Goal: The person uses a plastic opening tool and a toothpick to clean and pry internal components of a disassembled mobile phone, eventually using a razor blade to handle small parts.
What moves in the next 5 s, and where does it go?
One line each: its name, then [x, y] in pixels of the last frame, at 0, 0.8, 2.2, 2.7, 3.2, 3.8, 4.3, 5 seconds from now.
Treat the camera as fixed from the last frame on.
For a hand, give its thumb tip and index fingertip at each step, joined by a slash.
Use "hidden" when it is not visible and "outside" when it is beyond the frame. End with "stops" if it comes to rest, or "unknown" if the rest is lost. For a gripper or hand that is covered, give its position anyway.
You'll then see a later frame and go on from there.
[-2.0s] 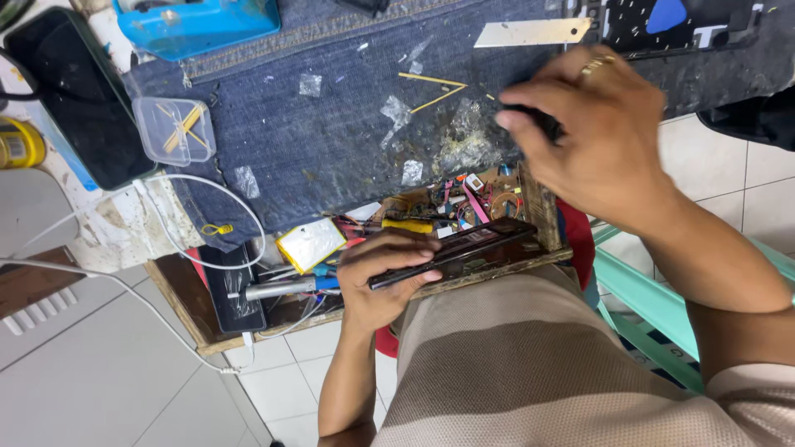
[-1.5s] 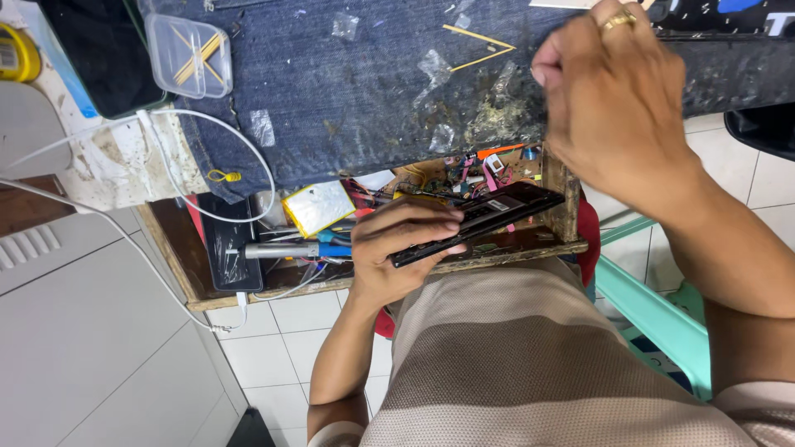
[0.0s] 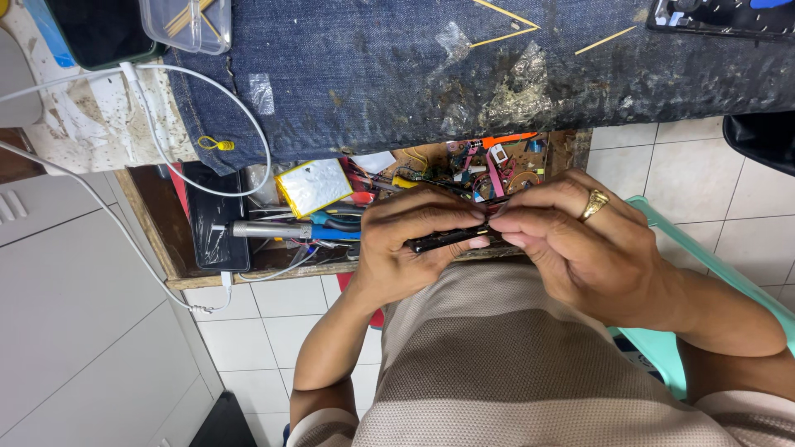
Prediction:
disassembled black phone: [484, 228] [489, 226] [480, 138] stops
wooden toothpick: [605, 41] [605, 41] [502, 118] [496, 112] [497, 110] [493, 113] [497, 114] [523, 75]
left hand: [484, 242]/[478, 217] [477, 239]/[470, 215] [480, 150]/[472, 133] stops
right hand: [502, 235]/[500, 218] [569, 180]/[567, 168] [498, 115]/[497, 108] [496, 111]/[491, 104] [495, 109]/[490, 101] [496, 106]/[486, 103] [498, 109]/[486, 106] [511, 91]/[502, 61]

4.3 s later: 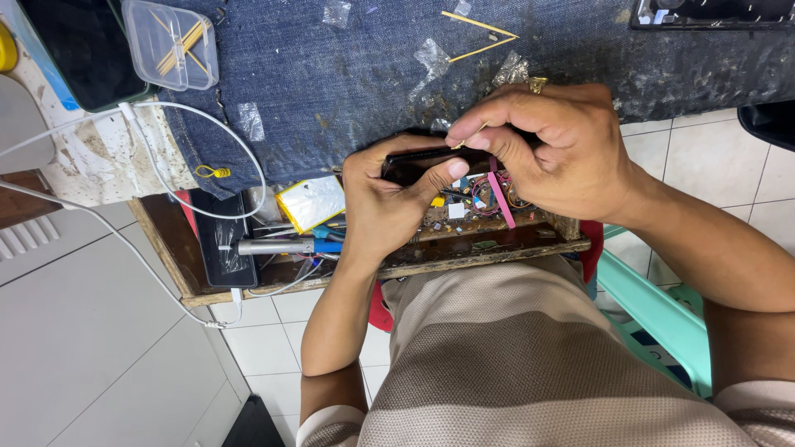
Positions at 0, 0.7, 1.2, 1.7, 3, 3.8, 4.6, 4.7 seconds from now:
wooden toothpick: [475, 132] [495, 94] [519, 1] hidden [543, 51] stops
wooden toothpick: [481, 48] [481, 48] [462, 58] [482, 115] [476, 134] stops
right hand: [474, 127]/[461, 126] [484, 110]/[471, 83] [487, 62]/[482, 50] [482, 115]/[471, 99] [468, 137]/[467, 132] [471, 136]/[474, 136] [470, 143]/[475, 139] [469, 143]/[474, 139]

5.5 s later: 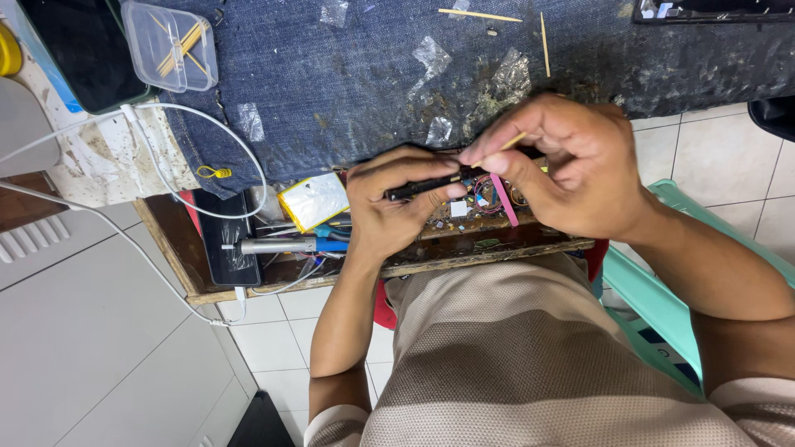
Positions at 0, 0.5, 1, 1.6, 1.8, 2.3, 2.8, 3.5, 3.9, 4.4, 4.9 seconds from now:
disassembled black phone: [465, 175] [479, 218] [475, 166] [469, 154] [468, 155] [469, 156] [467, 157] [465, 158] [465, 158] [472, 166] [466, 202]
wooden toothpick: [499, 149] [573, 179] [515, 152] [488, 140] [487, 142] [486, 143] [486, 143] [485, 143] [486, 144] [520, 124] [580, 15]
left hand: [463, 188]/[452, 164] [477, 243]/[469, 217] [467, 182]/[456, 161] [468, 168]/[457, 145] [468, 167]/[457, 146] [468, 166]/[457, 146] [467, 164]/[456, 146] [466, 164]/[455, 146] [467, 165]/[456, 144] [468, 185]/[459, 159] [456, 222]/[447, 198]
right hand: [493, 159]/[491, 151] [551, 182]/[563, 166] [509, 158]/[512, 152] [478, 143]/[483, 133] [475, 145]/[480, 135] [476, 148]/[481, 139] [476, 145]/[482, 136] [474, 146]/[479, 138] [477, 147]/[479, 136] [504, 137]/[499, 122] [553, 188]/[559, 134]

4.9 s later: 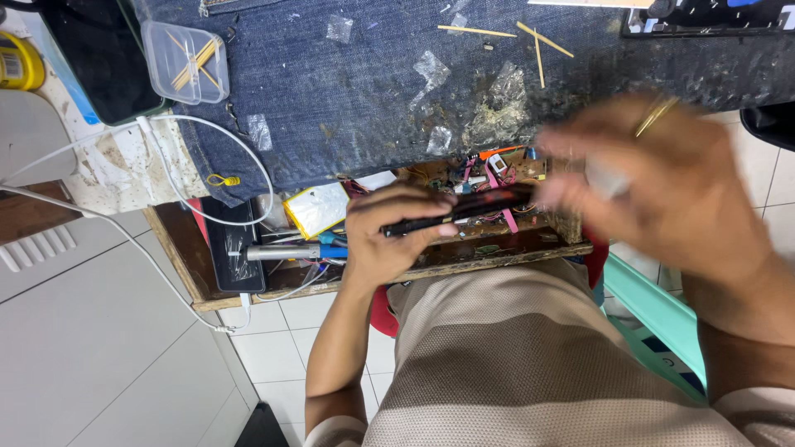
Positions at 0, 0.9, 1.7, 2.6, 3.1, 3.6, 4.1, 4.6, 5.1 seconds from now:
disassembled black phone: [465, 210] [466, 266] [461, 249] [466, 273] [471, 258] [470, 256] [463, 264] [458, 259] [456, 255]
left hand: [455, 230]/[446, 207] [426, 283]/[421, 269] [435, 256]/[421, 244] [457, 282]/[457, 263] [459, 271]/[459, 255] [452, 271]/[453, 255] [458, 276]/[458, 259] [436, 282]/[429, 255] [435, 276]/[433, 253]
right hand: [546, 194]/[550, 143] [500, 270]/[491, 263] [490, 243]/[488, 231] [492, 268]/[487, 260] [580, 214]/[574, 207] outside [484, 267]/[477, 250] [485, 262]/[476, 253] [485, 268]/[475, 246]

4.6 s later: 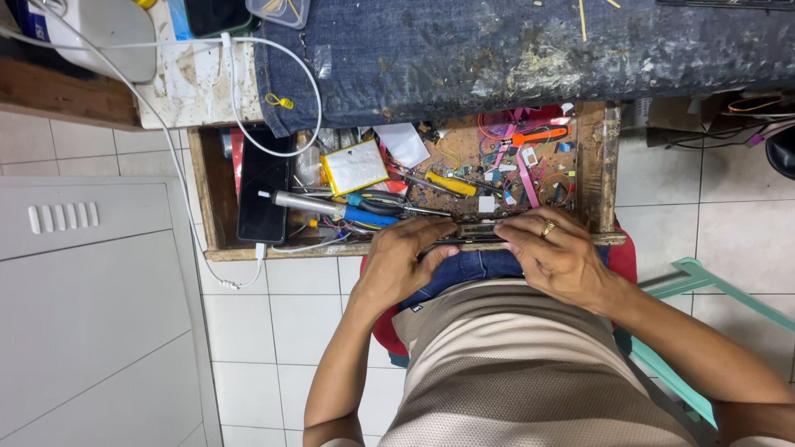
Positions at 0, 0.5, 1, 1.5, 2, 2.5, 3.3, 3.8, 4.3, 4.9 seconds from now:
disassembled black phone: [482, 233] [480, 232] [500, 227] [495, 233] [496, 236] [497, 237] [515, 238] [498, 239] stops
left hand: [457, 253]/[453, 227] [456, 249]/[456, 228] [469, 252]/[469, 229] [467, 258]/[465, 229] [470, 280]/[466, 226] [475, 266]/[473, 227] [468, 275]/[467, 227] [470, 263]/[470, 230] [472, 251]/[469, 232] [472, 261]/[469, 239]
right hand: [509, 244]/[501, 228] [508, 250]/[500, 224] [619, 225]/[626, 194] unknown

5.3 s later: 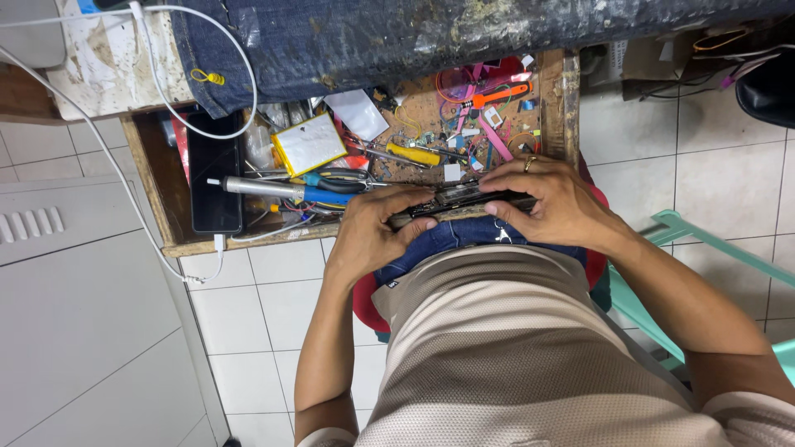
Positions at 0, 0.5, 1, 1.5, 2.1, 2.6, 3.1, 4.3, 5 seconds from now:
disassembled black phone: [461, 199] [469, 188] [469, 183] [471, 182] [472, 182] [472, 187] [466, 188] [469, 190] [476, 189]
orange-handled screwdriver: [499, 96] [499, 96] [484, 100] [489, 126] [494, 140] [505, 129] stops
left hand: [434, 225]/[429, 194] [435, 222]/[433, 193] [434, 220]/[435, 194] [434, 218]/[436, 194] [436, 220]/[435, 195] [436, 223]/[433, 193] [373, 166]/[377, 138] [334, 173]/[317, 132] [451, 237]/[447, 188]
right hand: [490, 207]/[485, 188] [515, 143]/[509, 122] [500, 97]/[470, 68] [504, 136]/[492, 107] [509, 148]/[492, 121] [536, 186]/[525, 170] [516, 198]/[512, 166] [524, 190]/[520, 168] [524, 186]/[519, 169]

